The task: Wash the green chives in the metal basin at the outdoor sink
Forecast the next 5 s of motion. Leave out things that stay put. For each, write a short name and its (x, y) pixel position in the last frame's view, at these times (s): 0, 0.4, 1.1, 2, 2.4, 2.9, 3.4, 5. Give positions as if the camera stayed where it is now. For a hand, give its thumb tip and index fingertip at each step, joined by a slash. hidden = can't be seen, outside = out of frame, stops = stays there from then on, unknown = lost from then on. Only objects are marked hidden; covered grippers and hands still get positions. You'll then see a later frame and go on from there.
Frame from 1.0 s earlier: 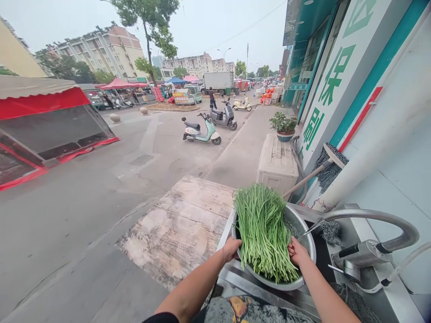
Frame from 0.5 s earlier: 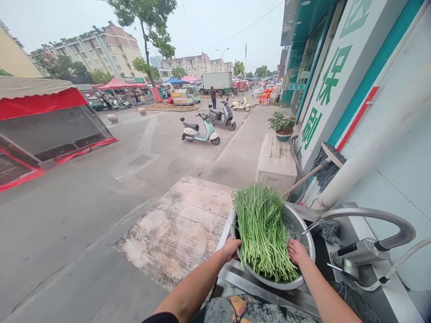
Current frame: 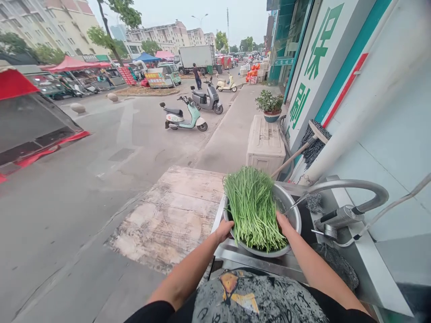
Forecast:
right hand: (272, 207)/(275, 212) (251, 208)/(266, 205) (247, 225)/(261, 205) (243, 223)/(259, 202) (234, 233)/(247, 204) (237, 230)/(248, 202) (258, 220)/(269, 197) unknown

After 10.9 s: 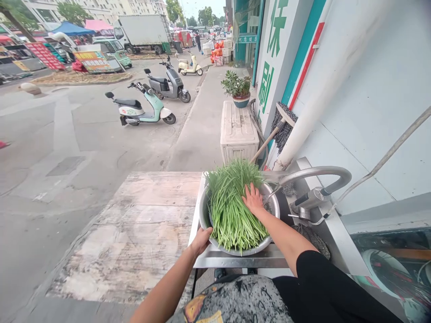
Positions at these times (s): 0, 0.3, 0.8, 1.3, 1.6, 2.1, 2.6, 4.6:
right hand: (243, 196)/(246, 185) (243, 196)/(245, 186) (254, 209)/(256, 200) stops

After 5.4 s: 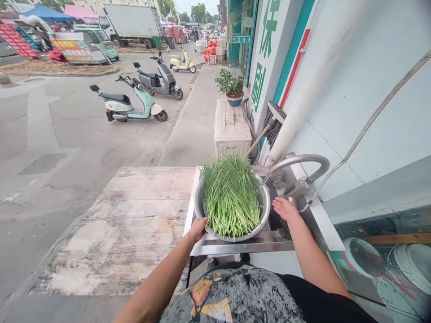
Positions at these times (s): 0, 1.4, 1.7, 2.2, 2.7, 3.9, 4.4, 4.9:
right hand: (276, 199)/(275, 199) (265, 202)/(262, 209) stops

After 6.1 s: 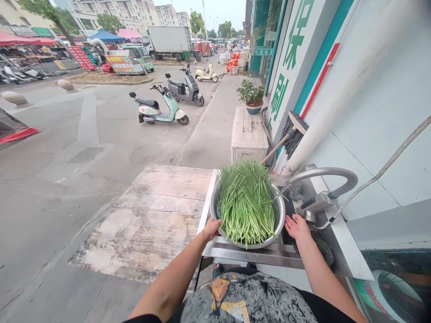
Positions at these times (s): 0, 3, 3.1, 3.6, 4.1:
round metal basin: (247, 211) (161, 228) (152, 232) (149, 232) (149, 230)
bunch of green chives: (246, 203) (156, 221) (148, 225) (143, 226) (138, 224)
left hand: (225, 222)/(224, 217) (124, 265)/(124, 264) (116, 271)/(117, 269) (124, 268)/(130, 269) (130, 243)/(134, 225)
right hand: (292, 216)/(293, 216) (196, 203)/(204, 204) (189, 205)/(196, 207) (180, 198)/(188, 199) (136, 252)/(152, 222)

